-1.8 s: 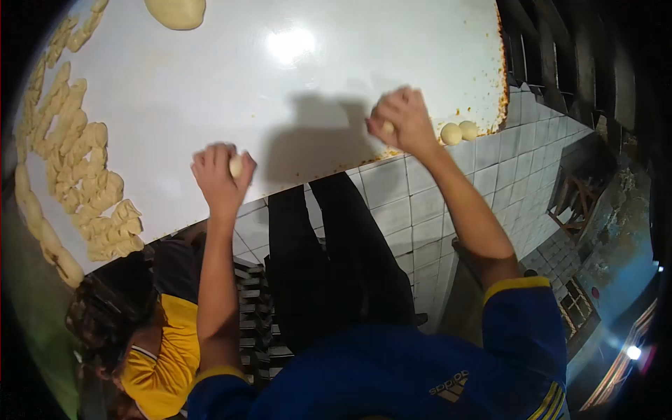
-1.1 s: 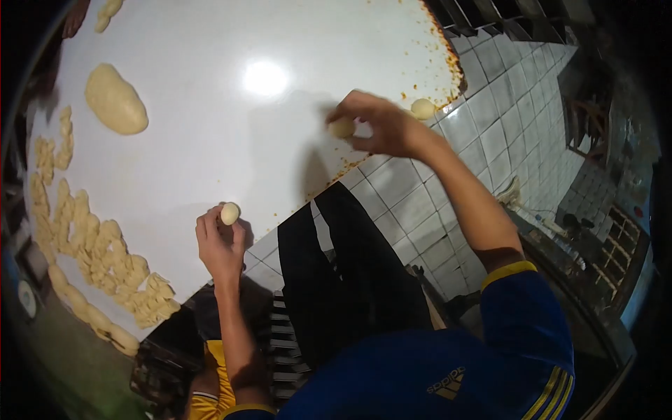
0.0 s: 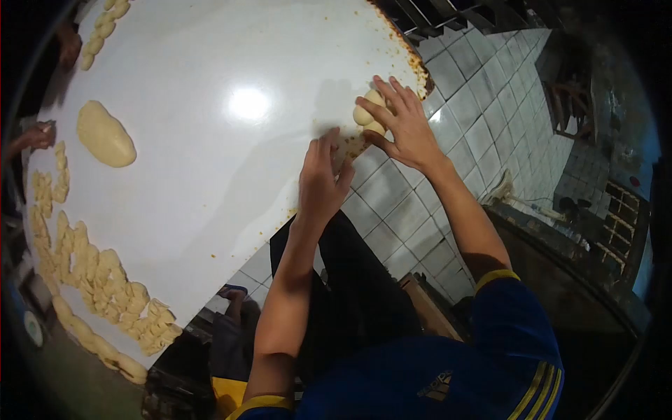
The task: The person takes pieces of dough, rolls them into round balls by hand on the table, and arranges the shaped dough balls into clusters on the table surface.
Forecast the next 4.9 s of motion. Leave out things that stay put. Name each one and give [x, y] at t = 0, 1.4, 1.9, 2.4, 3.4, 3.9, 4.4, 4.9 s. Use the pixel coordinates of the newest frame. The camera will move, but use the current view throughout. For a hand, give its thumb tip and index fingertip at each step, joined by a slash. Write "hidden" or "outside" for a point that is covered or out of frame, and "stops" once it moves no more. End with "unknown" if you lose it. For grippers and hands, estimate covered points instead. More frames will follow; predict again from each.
small dough piece: hidden [173, 340] [173, 340] [176, 339] [185, 281] [199, 232] [199, 232] [211, 234]
small dough piece: hidden [176, 340] [175, 347] [180, 341] [185, 271] [237, 182] [229, 181] [226, 196]
left hand: [344, 161]/[336, 132] [180, 342]/[184, 340] [177, 344]/[178, 333] [181, 346]/[182, 335] [180, 285]/[179, 275] [209, 225]/[197, 220] [204, 220]/[195, 221] [212, 223]/[203, 224]
right hand: [364, 135]/[359, 99] [185, 347]/[179, 332] [176, 355]/[174, 340] [176, 344]/[176, 334] [185, 279]/[178, 264] [228, 193]/[221, 183] [216, 188]/[221, 185] [212, 198]/[217, 196]

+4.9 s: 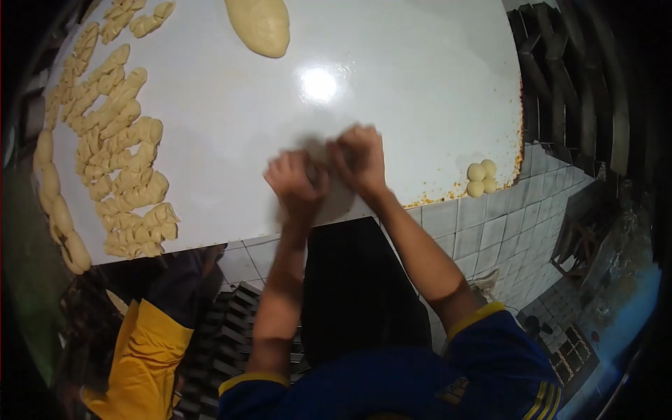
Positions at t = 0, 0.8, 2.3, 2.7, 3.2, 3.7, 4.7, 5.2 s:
small dough piece: [302, 176] [270, 162] [306, 209] [313, 202] [295, 208] [275, 201] [289, 168] [309, 172]
small dough piece: [353, 155] [371, 132] [373, 194] [365, 190] [381, 197] [399, 175] [377, 151] [367, 163]
left hand: [310, 166]/[303, 162] [285, 153]/[279, 148] [320, 194]/[315, 190] [326, 188]/[320, 183] [317, 196]/[313, 193] [297, 194]/[290, 186] [309, 166]/[303, 165] [321, 171]/[315, 167]
right hand: [335, 146]/[344, 149] [354, 130]/[363, 134] [356, 181]/[364, 180] [347, 180]/[359, 183] [367, 182]/[374, 183] [375, 170]/[383, 173] [361, 149]/[371, 155] [353, 161]/[364, 165]

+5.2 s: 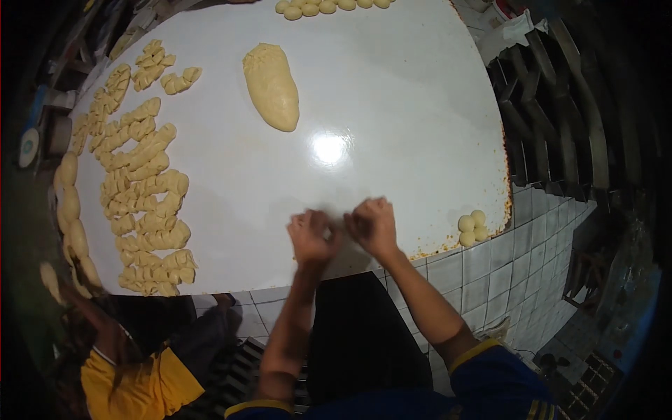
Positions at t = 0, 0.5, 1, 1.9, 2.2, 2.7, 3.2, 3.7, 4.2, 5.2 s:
small dough piece: [316, 232] [324, 250] [309, 266] [306, 261] [324, 254] [314, 245] [312, 245] [311, 245] [460, 235] [455, 238]
small dough piece: [365, 224] [369, 243] [387, 253] [403, 245] [385, 246] [395, 238] [403, 233] [429, 221] [411, 238] [388, 226]
left hand: [326, 231]/[321, 228] [332, 239]/[326, 238] [324, 255]/[315, 253] [320, 254]/[315, 250] [329, 245]/[325, 242] [329, 246]/[326, 231] [317, 254]/[316, 233] [318, 254]/[316, 235] [457, 242]/[461, 226] [263, 250]/[250, 230]
right hand: [353, 222]/[363, 225] [358, 231]/[366, 235] [372, 244]/[381, 247] [385, 238]/[393, 240] [371, 238]/[381, 240] [383, 243]/[388, 227] [403, 244]/[402, 218] [432, 233]/[422, 212] [402, 252]/[417, 230] [415, 217]/[405, 205]

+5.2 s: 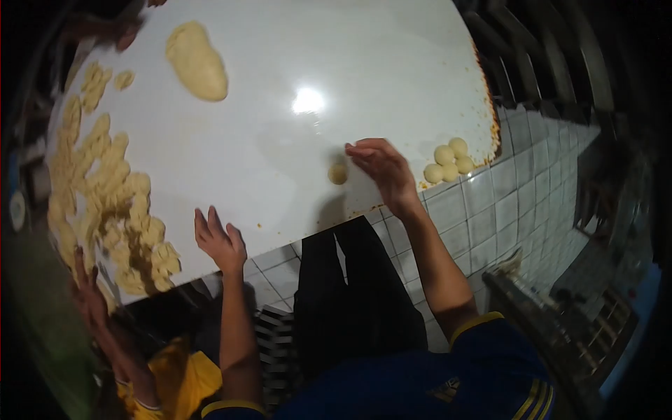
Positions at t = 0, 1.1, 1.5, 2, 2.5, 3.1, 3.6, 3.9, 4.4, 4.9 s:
small dough piece: [337, 173] [247, 212] [262, 209] [284, 159] [280, 192] [292, 152] [312, 189] [304, 174] [340, 179] [347, 141]
right hand: [368, 158]/[354, 146] [243, 202]/[246, 196] [253, 197]/[260, 197] [276, 160]/[283, 163] [271, 178]/[283, 182] [285, 149]/[296, 153] [300, 173]/[313, 178] [295, 162]/[305, 166] [325, 167]/[335, 171] [328, 143]/[338, 148]

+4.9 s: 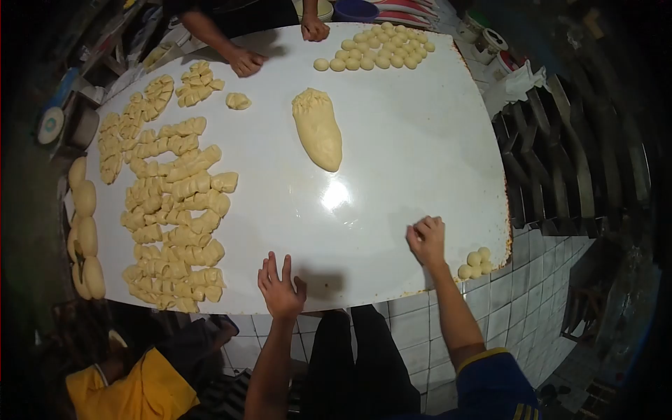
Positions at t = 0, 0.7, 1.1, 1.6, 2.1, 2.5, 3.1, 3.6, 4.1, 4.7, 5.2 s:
small dough piece: [423, 235] [430, 260] [437, 257] [435, 242] [441, 256] [466, 261] hidden hidden hidden hidden hidden
cut dough chunk: hidden hidden hidden hidden hidden hidden hidden [182, 306] [200, 320] [298, 293] [333, 284]
cut dough chunk: hidden hidden hidden hidden hidden hidden hidden [195, 303] [214, 315] [366, 279] [370, 279]
left hand: [295, 280]/[287, 257] [294, 280]/[287, 257] [294, 278]/[287, 256] [294, 277]/[288, 255] [295, 277]/[288, 255] [295, 278]/[288, 255] [291, 282]/[282, 262] [184, 304]/[185, 306] [204, 317]/[200, 319] [304, 293]/[303, 284] [342, 282]/[338, 275]
right hand: [404, 234]/[411, 240] [415, 249]/[422, 256] [421, 249]/[428, 256] [424, 238]/[430, 245] [438, 264]/[437, 251] [462, 268]/[465, 253] [452, 258]/[464, 237] [343, 295]/[339, 279] [337, 315]/[333, 304] [357, 283]/[355, 276] [356, 279]/[361, 271]

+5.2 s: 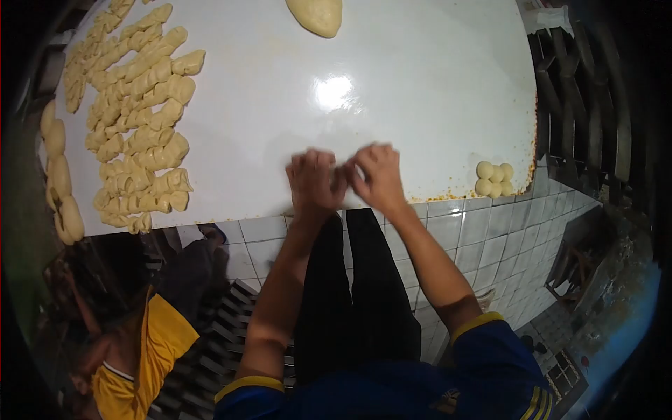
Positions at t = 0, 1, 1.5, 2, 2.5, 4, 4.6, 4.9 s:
cut dough chunk: [320, 176] [313, 204] [307, 199] [301, 186] [300, 164] [335, 182] [305, 178] [331, 184]
cut dough chunk: [369, 171] [385, 195] [401, 187] [409, 173] [405, 150] [381, 177] [410, 172] [382, 183]
left hand: [333, 174]/[327, 164] [325, 188]/[318, 182] [322, 187]/[310, 184] [313, 179]/[304, 173] [324, 161]/[315, 158] [349, 172]/[344, 169] [319, 172]/[311, 168] [342, 174]/[337, 171]
right hand: [351, 170]/[358, 160] [367, 182]/[377, 181] [381, 177]/[390, 181] [388, 164]/[397, 168] [385, 145]/[395, 152] [359, 165]/[372, 171] [389, 162]/[399, 166] [367, 172]/[373, 171]

